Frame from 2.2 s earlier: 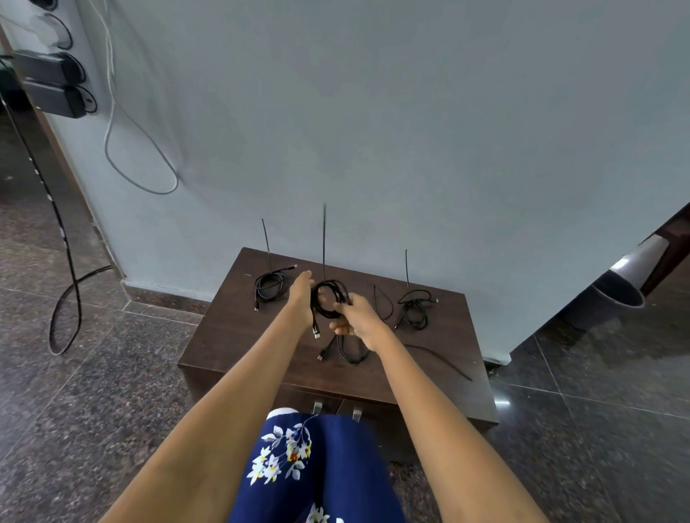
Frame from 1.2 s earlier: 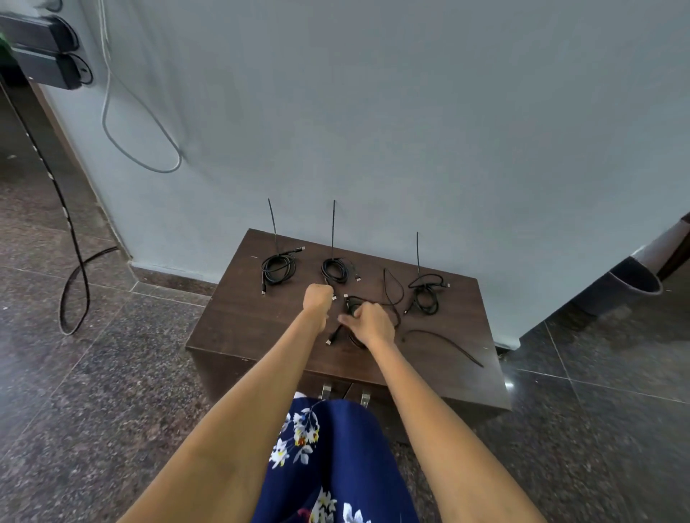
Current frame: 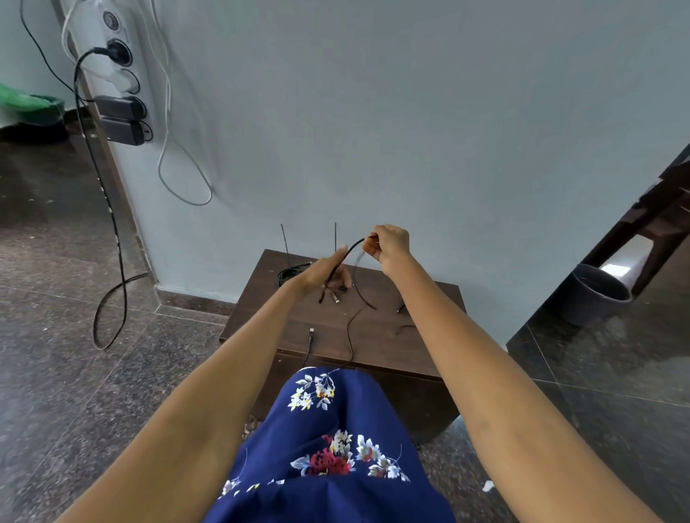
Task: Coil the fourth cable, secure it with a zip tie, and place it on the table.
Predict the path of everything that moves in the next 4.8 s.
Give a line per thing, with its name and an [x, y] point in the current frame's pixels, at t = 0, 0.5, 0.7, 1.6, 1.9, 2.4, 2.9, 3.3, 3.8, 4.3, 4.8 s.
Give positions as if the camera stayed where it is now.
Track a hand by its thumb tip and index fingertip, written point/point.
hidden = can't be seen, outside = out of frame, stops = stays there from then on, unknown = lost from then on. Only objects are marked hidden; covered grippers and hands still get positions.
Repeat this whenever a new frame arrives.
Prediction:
black USB cable: [354, 270] [332, 296] [324, 296] [336, 276] [336, 266] [326, 268] [342, 258] [330, 258] [330, 271] [347, 269] [324, 270]
left hand: [347, 246]/[348, 289] [340, 253]/[333, 271] [341, 261]/[330, 274] [331, 252]/[340, 273] [344, 243]/[347, 259] [325, 237]/[342, 244] [342, 233]/[351, 271] [325, 231]/[330, 234] [337, 259]/[345, 272] [350, 248]/[341, 259] [321, 241]/[327, 249]
right hand: [375, 233]/[372, 233] [341, 262]/[339, 258] [343, 266]/[336, 265] [334, 245]/[347, 260] [349, 236]/[343, 263] [326, 277]/[315, 295] [359, 223]/[356, 251] [341, 265]/[330, 289] [348, 225]/[348, 261] [369, 241]/[357, 268] [339, 282]/[334, 295]

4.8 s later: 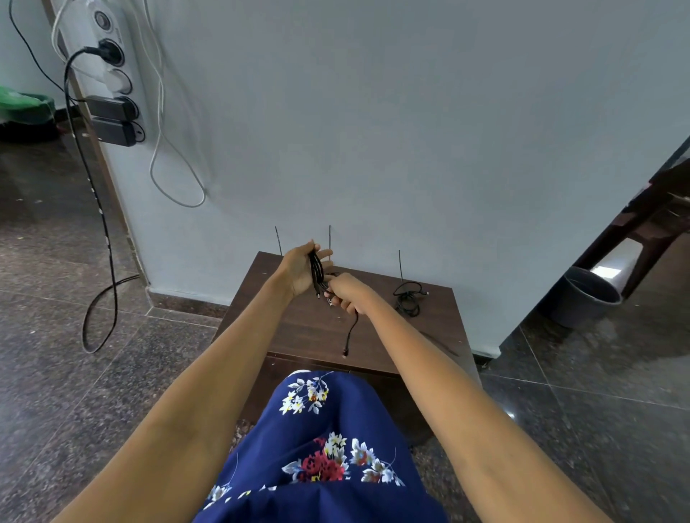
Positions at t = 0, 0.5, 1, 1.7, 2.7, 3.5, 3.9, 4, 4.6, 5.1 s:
black USB cable: [318, 273] [329, 275] [340, 280] [377, 304] [346, 297] [330, 291] [316, 291] [317, 291] [329, 292] [322, 297]
black zip tie: [438, 343] [438, 343] [438, 343] [438, 343] [399, 279] [369, 267] [361, 279] [357, 279] [350, 293] [322, 281]
left hand: [315, 243]/[321, 252] [336, 252]/[347, 267] [354, 255]/[347, 272] [373, 284]/[377, 297] [331, 285]/[337, 292] [325, 267]/[325, 279] [306, 268]/[314, 282] [304, 265]/[320, 280] [326, 270]/[321, 280] [311, 270]/[319, 281]
right hand: [333, 285]/[328, 298] [339, 249]/[344, 268] [357, 243]/[347, 263] [400, 284]/[386, 297] [385, 293]/[392, 286] [360, 272]/[361, 273] [356, 286]/[360, 285] [352, 287]/[358, 288] [342, 290]/[345, 292] [326, 285]/[323, 285]

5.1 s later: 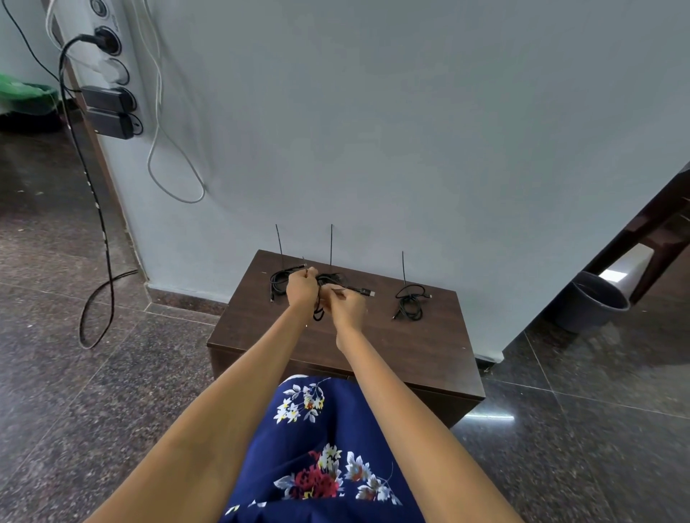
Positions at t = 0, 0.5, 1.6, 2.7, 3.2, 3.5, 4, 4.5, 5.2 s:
black zip tie: [321, 285] hidden [323, 296] [343, 271] [339, 275] [334, 277] [329, 276] [327, 278] [332, 275]
left hand: [310, 272]/[318, 283] [307, 278]/[315, 287] [310, 284]/[320, 278] [339, 276]/[335, 284] [334, 275]/[334, 281] [326, 279]/[328, 283] [325, 277]/[322, 283] [324, 278]/[320, 284] [326, 275]/[317, 280]
right hand: [325, 288]/[322, 288] [342, 286]/[338, 291] [332, 278]/[338, 279] [342, 275]/[343, 279] [344, 273]/[342, 272] [338, 277]/[336, 276] [333, 277]/[331, 275] [330, 280]/[327, 278] [339, 274]/[338, 278]

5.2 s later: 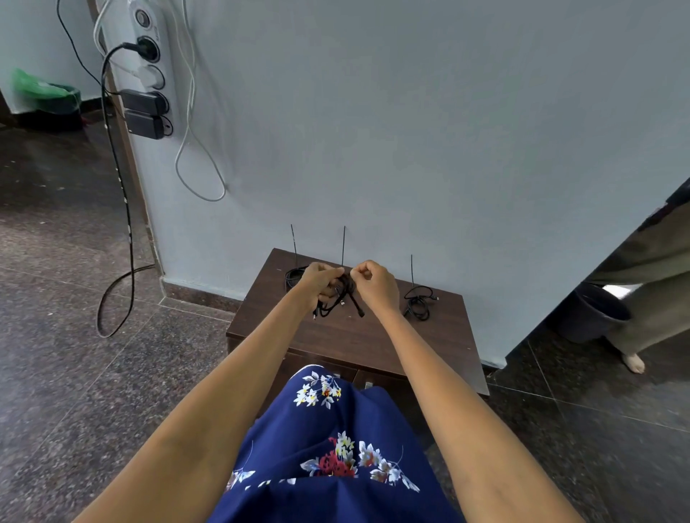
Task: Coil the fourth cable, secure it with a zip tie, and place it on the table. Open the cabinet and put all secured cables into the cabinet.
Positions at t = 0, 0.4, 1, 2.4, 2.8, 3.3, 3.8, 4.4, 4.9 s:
black USB cable: [334, 294] [337, 299] [335, 297] [352, 293] [373, 307] [378, 334] stops
black zip tie: [349, 271] [359, 268] [368, 248] [384, 237] [381, 253] [391, 306] [399, 293] stops
left hand: [343, 271]/[335, 275] [347, 274]/[353, 283] [346, 272]/[352, 277] [361, 270]/[358, 277] [365, 287]/[368, 297] [367, 304]/[363, 316] [364, 299]/[357, 308] [335, 344]/[337, 348] [328, 377]/[332, 383]
right hand: [355, 270]/[353, 275] [370, 261]/[366, 264] [372, 243]/[370, 258] [363, 263]/[356, 279] [383, 308]/[380, 306] [392, 333]/[395, 330] [403, 314]/[394, 315] [346, 343]/[335, 346] [342, 369]/[330, 366]

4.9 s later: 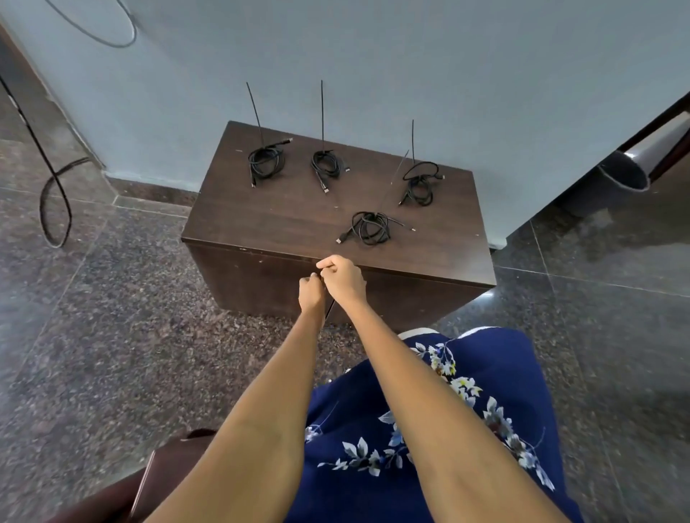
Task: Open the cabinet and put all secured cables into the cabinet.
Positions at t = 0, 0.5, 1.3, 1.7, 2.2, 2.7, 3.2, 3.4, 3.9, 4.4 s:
black USB cable: [370, 228] [370, 228] [370, 228] [370, 228] [370, 228] [370, 228] [370, 228] [371, 227] [365, 224] [316, 266]
black cable coil with zip tie: [265, 162] [265, 162] [265, 162] [265, 162] [265, 162] [265, 162] [265, 162] [265, 162] [276, 170] [240, 254]
black zip tie: [395, 176] [395, 176] [395, 176] [395, 176] [395, 176] [395, 176] [395, 176] [395, 173] [396, 166] [366, 226]
dark brown cabinet door: [264, 283] [251, 299] [179, 336] [153, 338] stops
left hand: [316, 279]/[321, 284] [300, 320]/[306, 326] [154, 335]/[153, 344] [149, 353]/[116, 330] [169, 342]/[140, 319] [223, 293]/[195, 271] [281, 196]/[265, 175] [267, 161]/[254, 145] [252, 167]/[259, 165] [237, 248]/[240, 252]
right hand: [330, 271]/[317, 268] [297, 292]/[292, 284] [185, 374]/[168, 351] [173, 353]/[146, 321] [182, 336]/[174, 303] [245, 284]/[255, 257] [370, 211]/[363, 194] [380, 215]/[381, 204] [373, 209]/[375, 204] [331, 256]/[336, 255]

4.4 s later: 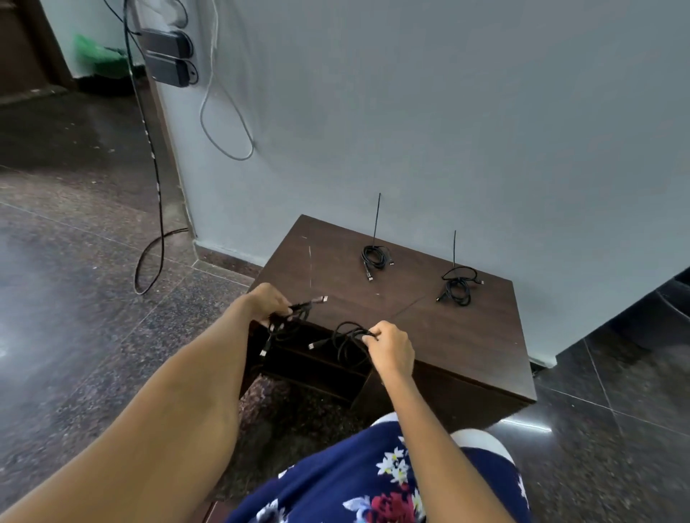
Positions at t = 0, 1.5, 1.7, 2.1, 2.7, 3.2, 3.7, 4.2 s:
black cable coil with zip tie: [374, 258] [374, 258] [374, 258] [374, 258] [374, 258] [374, 258] [380, 260] [359, 291]
black USB cable: [350, 343] [328, 352] [324, 352] hidden hidden hidden hidden hidden
black cable coil with zip tie: [287, 320] [309, 351] [308, 351] hidden hidden hidden hidden hidden
loose black cable coil with zip tie: [458, 286] [458, 286] [458, 286] [458, 286] [458, 286] [458, 286] [455, 292] [425, 299]
left hand: [285, 315]/[287, 319] [299, 330]/[301, 332] [293, 329]/[300, 334] [283, 349]/[291, 355] [349, 288]/[352, 286] [365, 242]/[364, 238] [364, 255]/[366, 251] [354, 279]/[356, 276]
right hand: [366, 336]/[370, 336] [340, 345]/[337, 350] [334, 344]/[331, 348] [321, 355]/[319, 356] [370, 296]/[366, 293] [471, 259]/[461, 254] [467, 280]/[462, 277] [436, 293]/[437, 296]

